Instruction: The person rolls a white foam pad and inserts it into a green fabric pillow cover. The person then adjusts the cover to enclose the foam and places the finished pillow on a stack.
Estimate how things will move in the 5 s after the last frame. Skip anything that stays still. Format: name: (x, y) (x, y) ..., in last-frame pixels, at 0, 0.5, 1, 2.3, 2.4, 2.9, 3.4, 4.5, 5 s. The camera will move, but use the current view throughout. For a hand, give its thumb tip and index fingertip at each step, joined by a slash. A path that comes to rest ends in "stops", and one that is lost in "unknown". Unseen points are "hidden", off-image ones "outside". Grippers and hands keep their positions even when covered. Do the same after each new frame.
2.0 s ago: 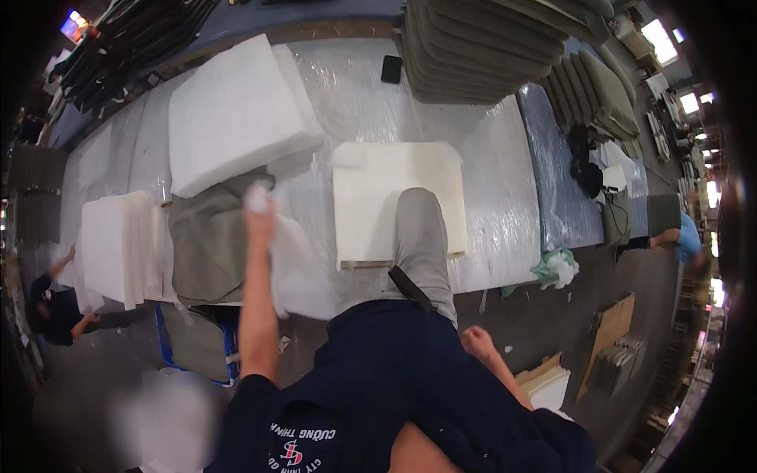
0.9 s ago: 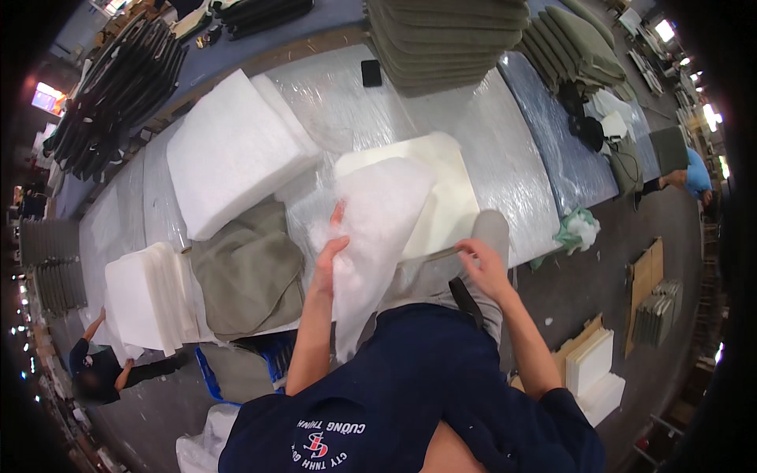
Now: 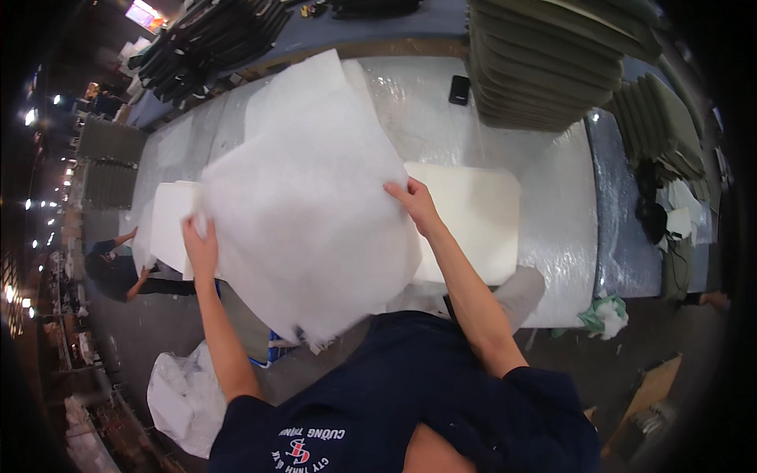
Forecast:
thin white batting sheet: (310, 213) (422, 162) (429, 195) (451, 159) (449, 176) (452, 217) (451, 219) (456, 209) (456, 209)
left hand: (206, 220)/(198, 213) (467, 121)/(471, 87) (367, 230)/(355, 219) (364, 183)/(364, 184) (362, 210)/(360, 208) (370, 252)/(359, 247) (366, 259)/(364, 261) (441, 223)/(443, 200) (440, 192)/(438, 169)
right hand: (384, 186)/(383, 184) (463, 220)/(469, 217) (505, 252)/(508, 254) (545, 201)/(547, 203) (538, 220)/(540, 222) (531, 270)/(536, 269) (528, 276)/(531, 271) (490, 220)/(495, 199) (483, 191)/(488, 170)

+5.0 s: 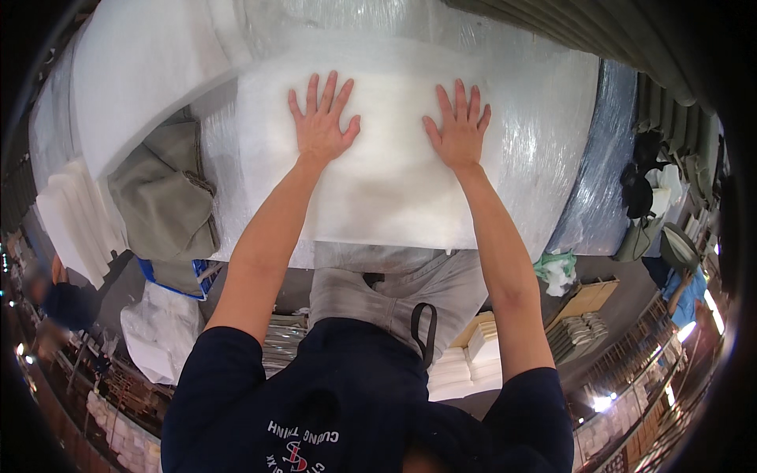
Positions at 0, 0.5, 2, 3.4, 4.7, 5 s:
thin white batting sheet: (381, 142) (381, 142) (365, 158) (345, 286) (267, 230) (234, 235)
cream square foam pad: (388, 154) (388, 154) (368, 163) (340, 254) hidden hidden
left hand: (355, 117)/(352, 82) (385, 120)/(377, 81) (263, 132)/(265, 133) (183, 223)/(205, 207) outside outside
right hand: (428, 119)/(440, 88) (454, 120)/(468, 92) (479, 154)/(469, 155) (581, 276)/(574, 241) (334, 226)/(343, 209) (349, 237)/(358, 220)

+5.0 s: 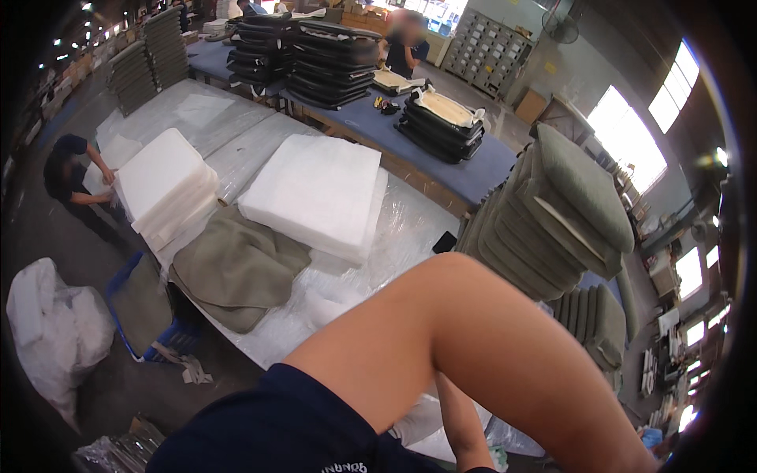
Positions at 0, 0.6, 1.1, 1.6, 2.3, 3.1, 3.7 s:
thin white batting sheet: (331, 305) (380, 337) (358, 353) (358, 358) (351, 362) (370, 345) (359, 353)
cream square foam pad: hidden (379, 339) (357, 355) (358, 360) (351, 363) (370, 346) (358, 354)
right hand: (394, 333)/(392, 336) (386, 316)/(384, 327) (371, 341)/(382, 348) (343, 320)/(347, 314) (314, 318)/(315, 312) (361, 292)/(359, 302) (326, 322)/(335, 327)

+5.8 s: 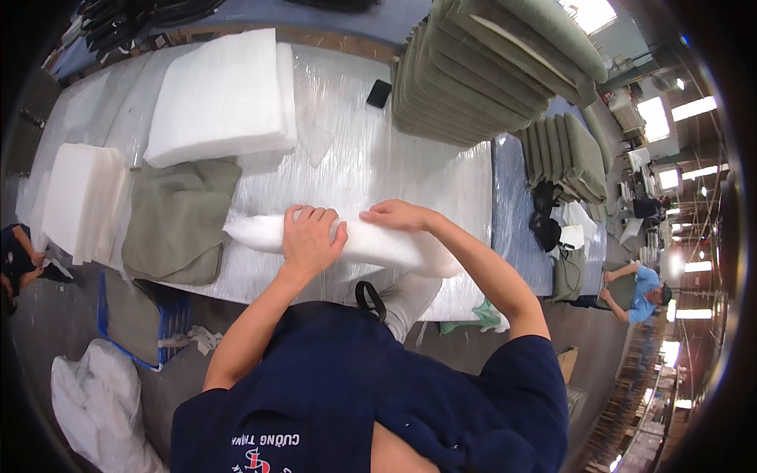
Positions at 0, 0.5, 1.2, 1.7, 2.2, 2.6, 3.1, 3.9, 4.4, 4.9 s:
thin white batting sheet: (355, 242) (352, 257) (353, 259) (368, 231) (374, 214) (357, 204) (380, 202) (363, 204) (335, 208) (371, 225)
cream square foam pad: (355, 242) (354, 254) (360, 256) (368, 231) (374, 214) (357, 204) (380, 202) (363, 204) (335, 208) (371, 225)
small strip of white batting: hidden (394, 231) (398, 238) (467, 230) (403, 337) hidden hidden (491, 311) hidden hidden
left hand: (341, 226)/(333, 221) (339, 249)/(333, 240) (335, 250)/(330, 241) (351, 210)/(346, 195) (393, 184)/(384, 173) (407, 182)/(396, 175) (405, 190)/(397, 180) (360, 142)/(346, 138) (317, 142)/(309, 132) (346, 203)/(344, 195)
right hand: (362, 217)/(370, 227) (394, 207)/(391, 216) (417, 234)/(427, 233) (488, 247)/(489, 245) (413, 348)/(417, 347) (423, 317)/(427, 319) (420, 309)/(418, 308) (478, 303)/(482, 301) (462, 307)/(464, 308) (435, 258)/(447, 234)

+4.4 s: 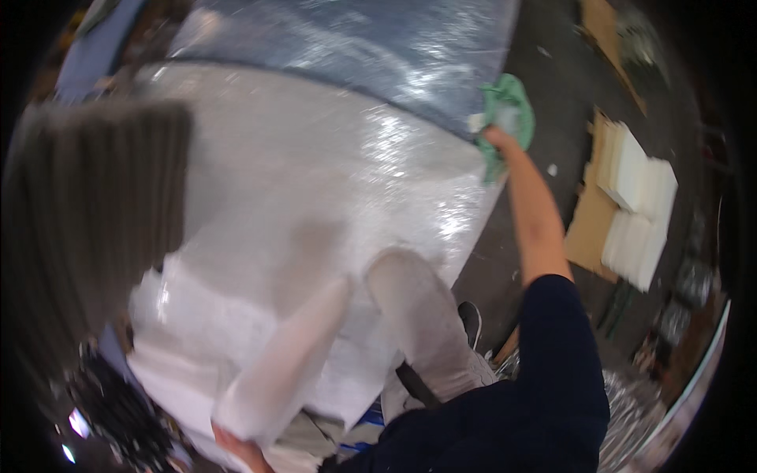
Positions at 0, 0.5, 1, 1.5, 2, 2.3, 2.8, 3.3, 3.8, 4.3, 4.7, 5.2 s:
thin white batting sheet: (284, 361) (295, 440) outside outside outside outside outside outside outside outside outside outside
cream square foam pad: (284, 361) (295, 440) outside outside outside outside outside outside outside outside outside outside
left hand: (224, 428)/(215, 414) (275, 457)/(268, 449) outside outside outside outside outside outside outside outside stops
right hand: (481, 128)/(484, 120) (345, 412)/(312, 387) outside outside outside outside outside outside outside outside outside outside

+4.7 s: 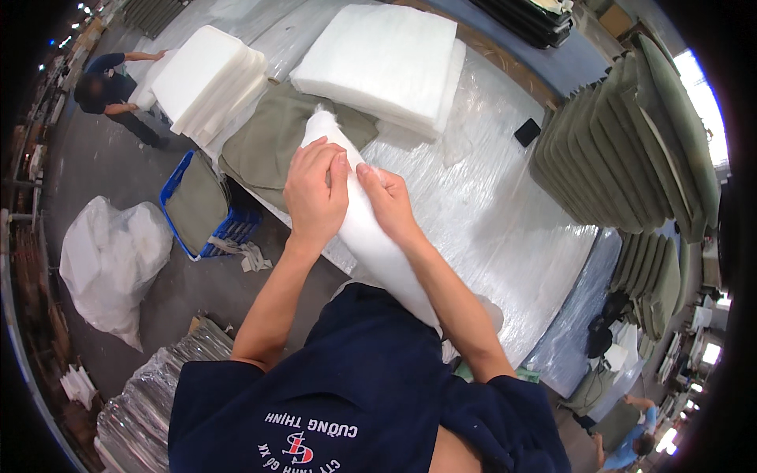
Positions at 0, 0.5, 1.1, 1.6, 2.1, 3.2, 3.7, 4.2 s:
thin white batting sheet: (369, 231) (363, 216) (376, 217) (400, 214) (402, 194) (399, 186) (379, 180) (378, 183)
cream square foam pad: (369, 231) (368, 216) (378, 217) (400, 214) (402, 194) (399, 186) (379, 180) (378, 183)
left hand: (339, 155)/(342, 161) (310, 133)/(313, 146) (348, 134)/(346, 136) (394, 147)/(383, 130) (381, 123)/(356, 66) (411, 154)/(416, 117) (381, 150)/(384, 114) (381, 163)/(384, 127)
right hand: (359, 166)/(357, 194) (398, 156)/(387, 147) (429, 175)/(419, 177) (405, 164)/(390, 179) (420, 147)/(401, 152) (422, 125)/(415, 135) (420, 143)/(411, 142) (413, 144)/(395, 151)

